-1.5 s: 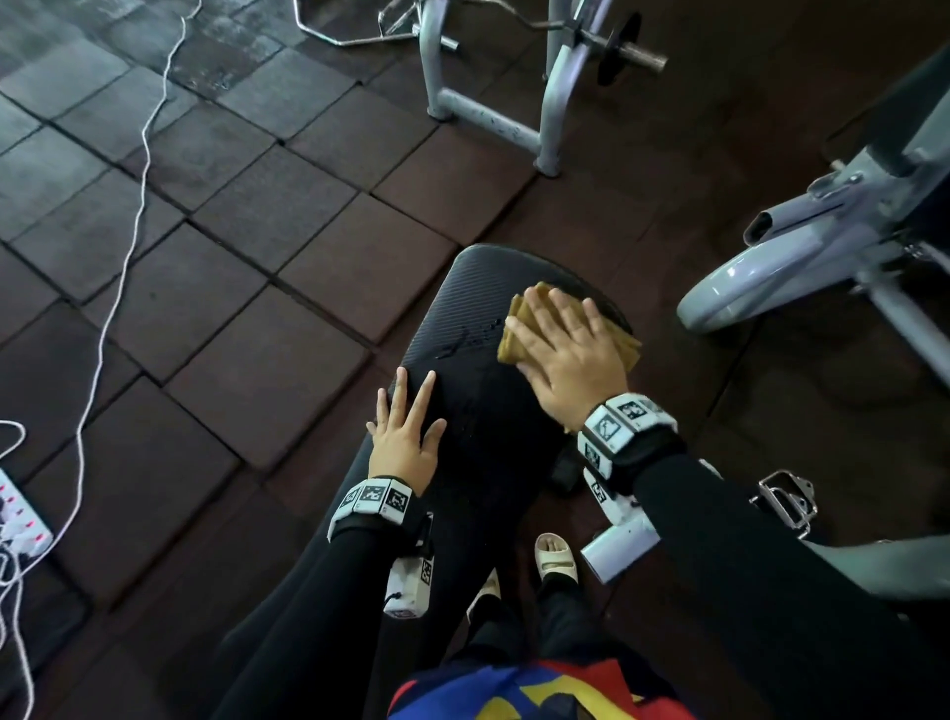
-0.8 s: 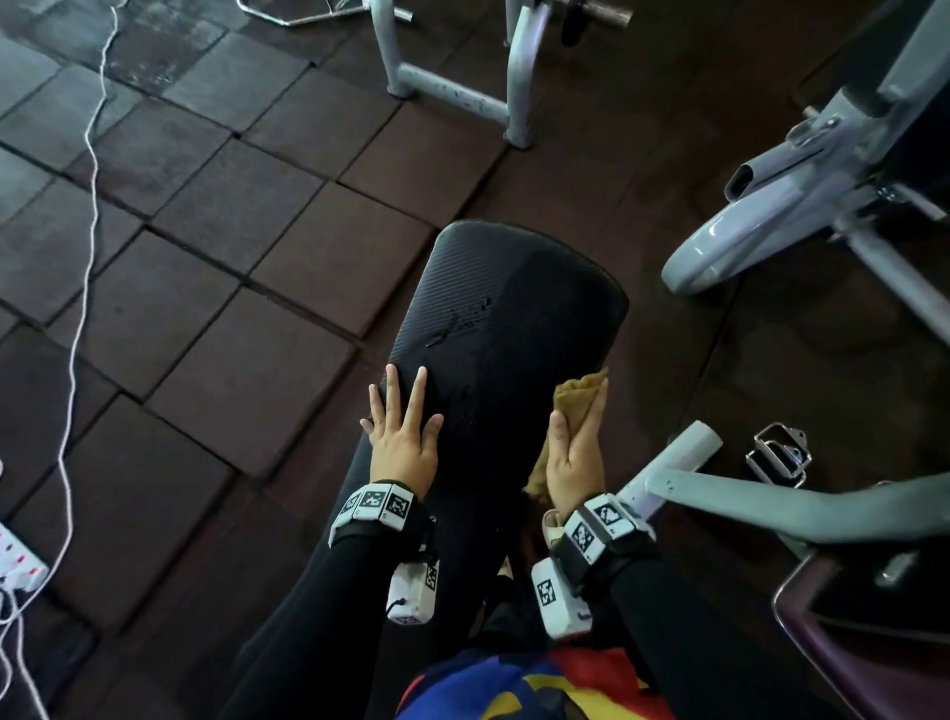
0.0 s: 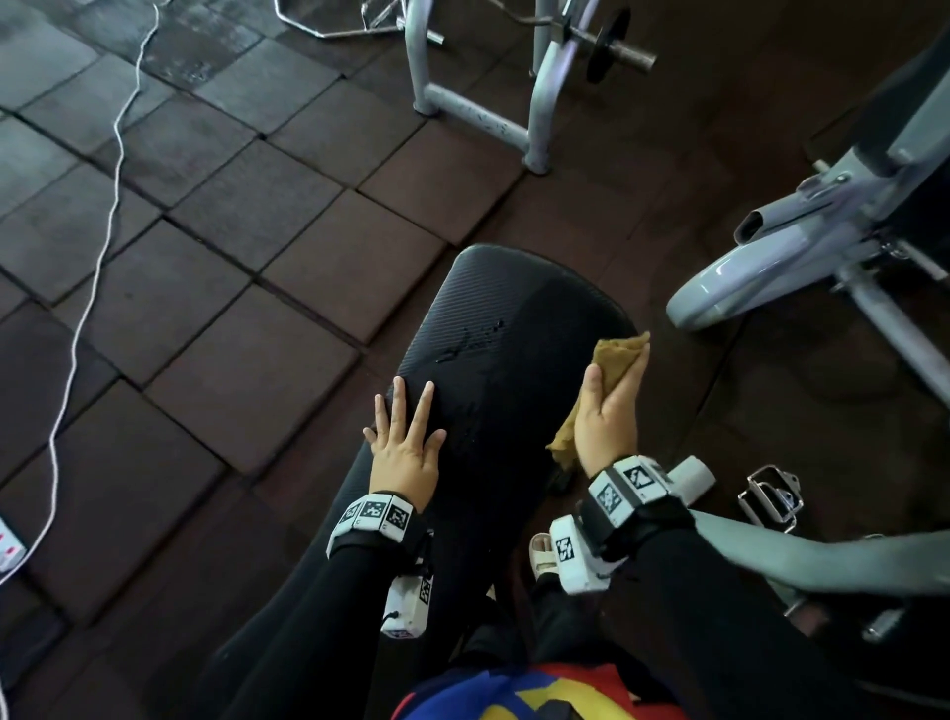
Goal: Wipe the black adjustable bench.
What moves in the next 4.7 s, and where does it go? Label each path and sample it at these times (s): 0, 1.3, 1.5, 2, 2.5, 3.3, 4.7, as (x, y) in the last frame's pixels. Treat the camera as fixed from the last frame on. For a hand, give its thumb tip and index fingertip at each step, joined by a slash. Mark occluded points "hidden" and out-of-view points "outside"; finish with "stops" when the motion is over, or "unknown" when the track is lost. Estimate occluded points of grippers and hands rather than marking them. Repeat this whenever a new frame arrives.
mustard-brown cleaning cloth: (603, 380) (434, 268) (435, 345) (476, 281) (472, 386) (482, 416) (479, 484)
left hand: (438, 429)/(421, 382) (431, 461)/(407, 416) (417, 507)/(386, 465) (418, 510)/(386, 467) (419, 510)/(386, 469) (417, 525)/(386, 485) (402, 664)/(356, 647)
right hand: (591, 366)/(643, 346) (430, 284)/(438, 265) (404, 402)/(374, 366) (481, 299)/(447, 266) (456, 429)/(415, 402) (463, 458)/(435, 418) (466, 521)/(455, 476)

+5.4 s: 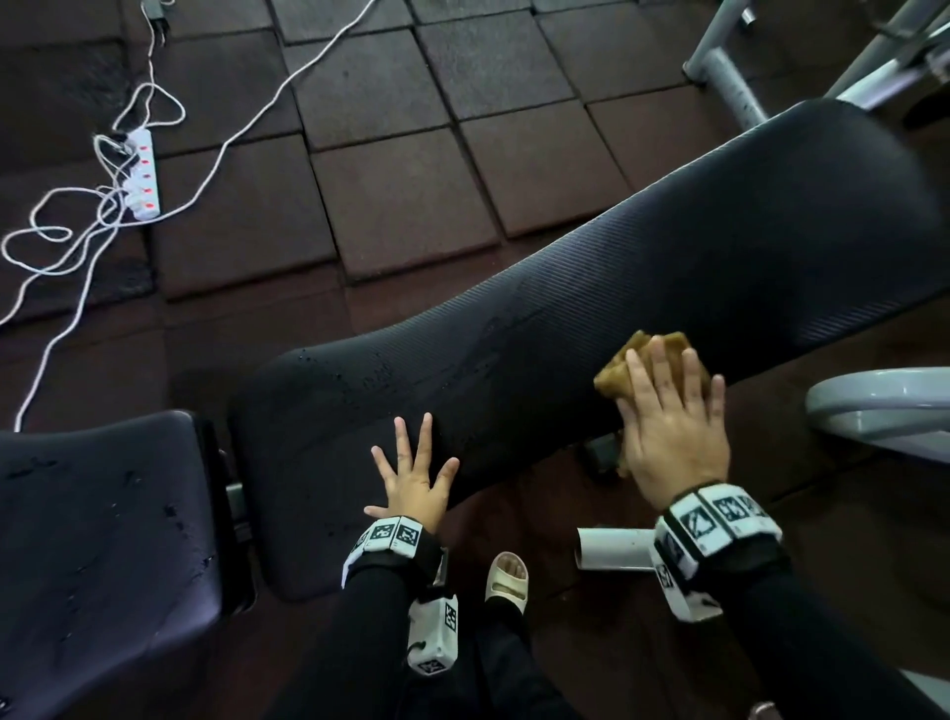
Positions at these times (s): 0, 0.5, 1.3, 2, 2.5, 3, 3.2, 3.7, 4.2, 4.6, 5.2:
mustard-brown cleaning cloth: (644, 371) (555, 417) (532, 267) (544, 254) (533, 269) (470, 322) (440, 335) (419, 377) (420, 318) (448, 377) (429, 363)
left hand: (459, 459)/(431, 415) (459, 461)/(432, 415) (460, 463)/(431, 415) (461, 463)/(431, 415) (451, 466)/(419, 424) (400, 486)/(350, 454) stops
right hand: (624, 403)/(635, 356) (541, 460)/(532, 408) (490, 286)/(496, 246) (511, 279)/(512, 243) (519, 290)/(519, 251) (436, 297)/(434, 296) (406, 317)/(402, 308) (411, 425)/(371, 416) (413, 342)/(381, 320) (442, 410)/(397, 389) (404, 392)/(378, 354)

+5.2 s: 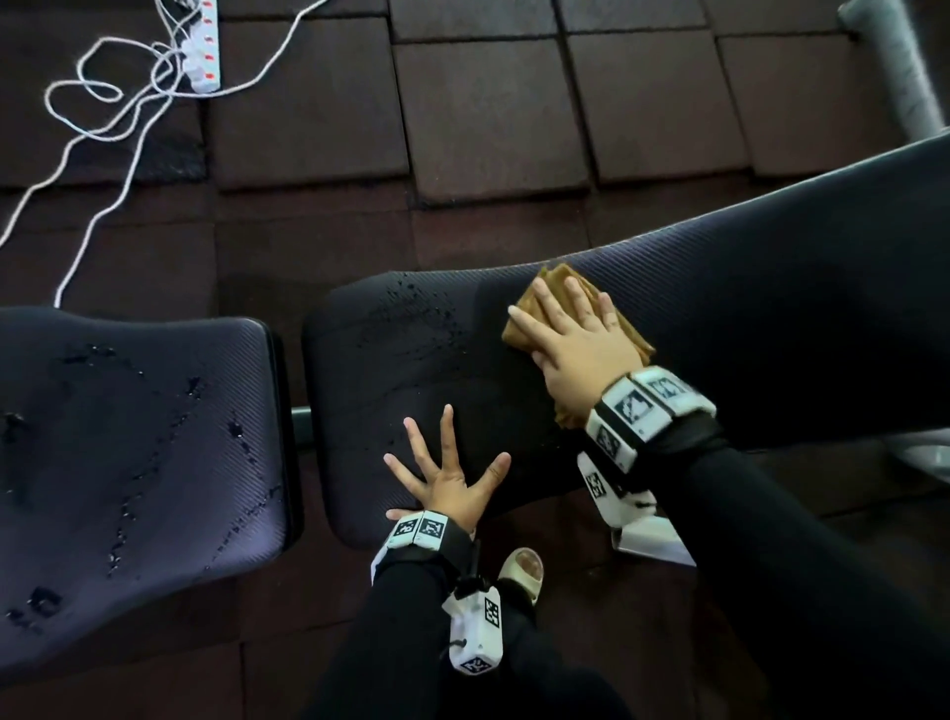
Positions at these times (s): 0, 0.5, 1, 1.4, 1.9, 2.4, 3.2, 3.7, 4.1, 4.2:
mustard-brown cleaning cloth: (573, 318) (650, 386) (516, 408) (616, 440) (539, 416) (630, 367) (526, 449) (495, 463) (371, 464) (363, 497)
left hand: (516, 456)/(454, 402) (517, 458)/(453, 405) (438, 487)/(421, 448) (422, 508)/(398, 463) (421, 509)/(397, 462) (421, 510)/(398, 463) (569, 467)/(512, 418) (523, 479)/(472, 439) (372, 459)/(327, 455) (363, 491)/(321, 493)
right hand: (535, 347)/(511, 295) (603, 422)/(607, 370) (476, 446)/(470, 400) (588, 482)/(599, 430) (503, 450)/(496, 405) (598, 399)/(609, 348) (590, 384)/(603, 337) (575, 379)/(593, 331) stops

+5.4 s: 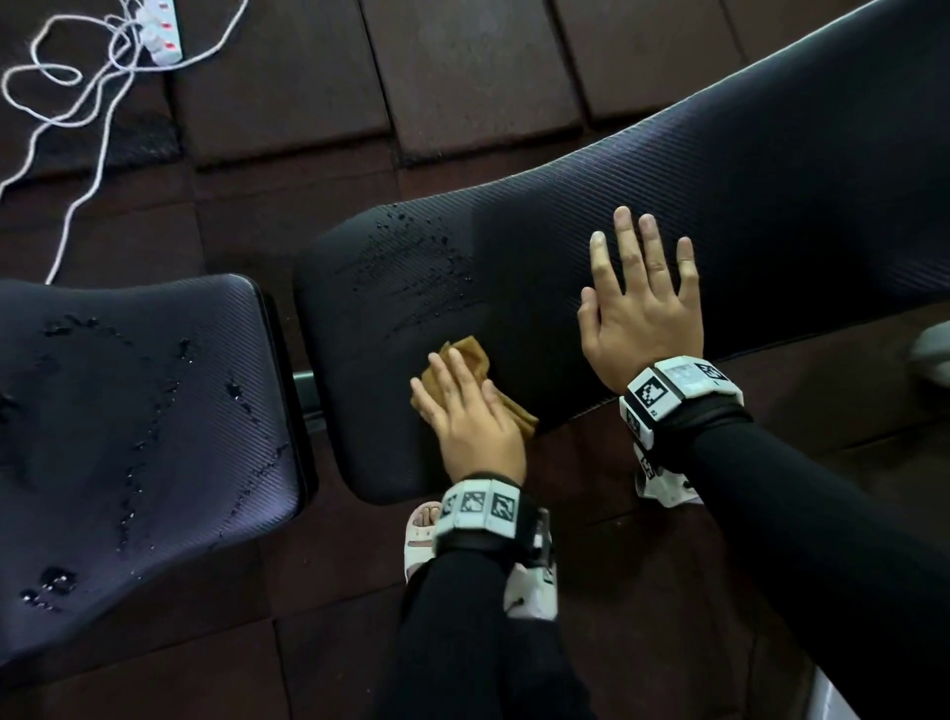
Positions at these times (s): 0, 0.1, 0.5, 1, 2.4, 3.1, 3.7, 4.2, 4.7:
mustard-brown cleaning cloth: (471, 379) (437, 371) (402, 354) (451, 230) (410, 208) (413, 296) (348, 319) (446, 151) (443, 180)
left hand: (488, 383)/(450, 352) (446, 375)/(411, 348) (421, 352)/(382, 329) (489, 253)/(469, 205) (439, 224)/(433, 183) (453, 311)/(438, 266) (355, 322)/(334, 294) (448, 170)/(438, 129) (593, 145)/(589, 151)

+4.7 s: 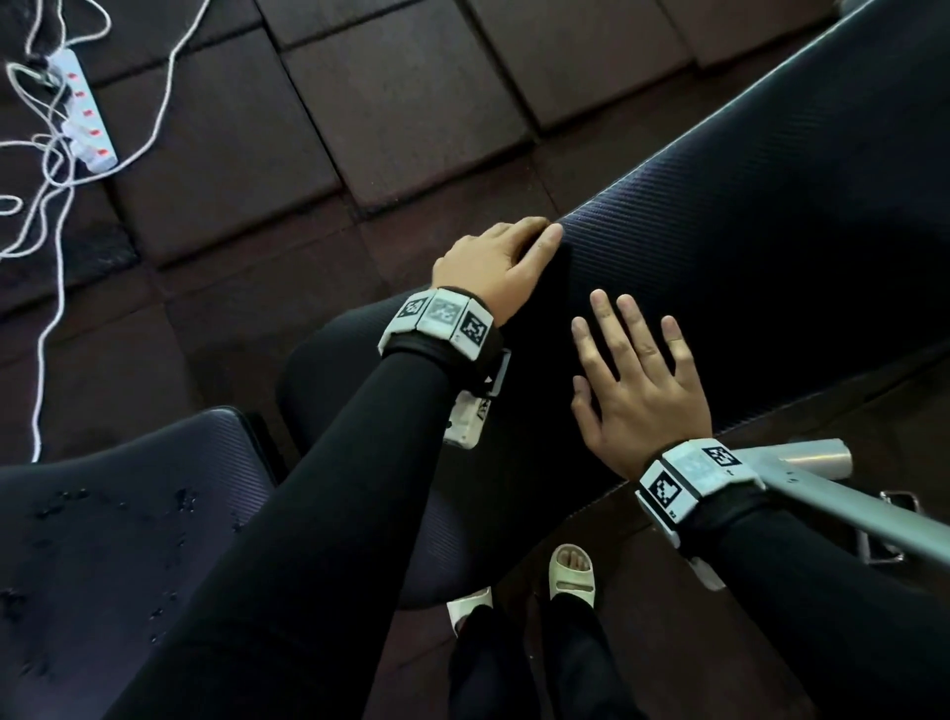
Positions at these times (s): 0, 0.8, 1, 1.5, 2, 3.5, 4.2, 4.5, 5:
mustard-brown cleaning cloth: (406, 280) (412, 320) (413, 329) (337, 347) (309, 396) (483, 466) (478, 473) (502, 411) (691, 433)
left hand: (552, 230)/(549, 225) (472, 255)/(483, 256) (409, 278)/(423, 282) (314, 312)/(329, 318) (273, 359)/(281, 360) (538, 481)/(504, 429) (419, 531)/(382, 503) stops
right hand: (582, 370)/(586, 311) (567, 374)/(586, 312) (569, 375)/(586, 312) (568, 374)/(587, 313) (570, 374)/(588, 315) (572, 381)/(588, 315) (462, 537)/(455, 475) (489, 463)/(470, 414) (639, 454)/(703, 405)

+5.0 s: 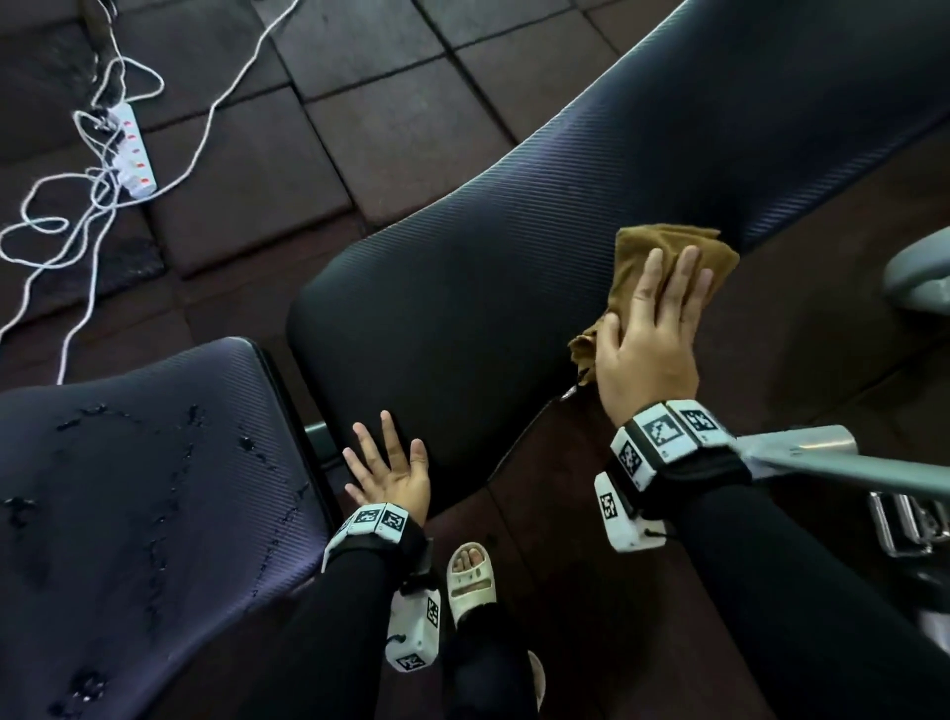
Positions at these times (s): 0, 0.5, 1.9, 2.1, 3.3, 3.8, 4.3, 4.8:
mustard-brown cleaning cloth: (656, 282) (651, 303) (449, 523) (399, 543) (227, 574) (181, 505) (254, 469) (247, 529)
left hand: (417, 440)/(381, 414) (417, 444)/(383, 411) (361, 517)/(356, 464) (260, 554)/(247, 503) (131, 614)/(104, 571) (126, 616)/(92, 575) (131, 614)/(90, 577) (98, 609)/(25, 584)
right hand: (614, 312)/(663, 255) (623, 293)/(711, 271) (428, 533)/(485, 488) (381, 552)/(435, 497) (226, 639)/(218, 581) (173, 557)/(155, 505) (251, 513)/(247, 461) (251, 579)/(244, 522)

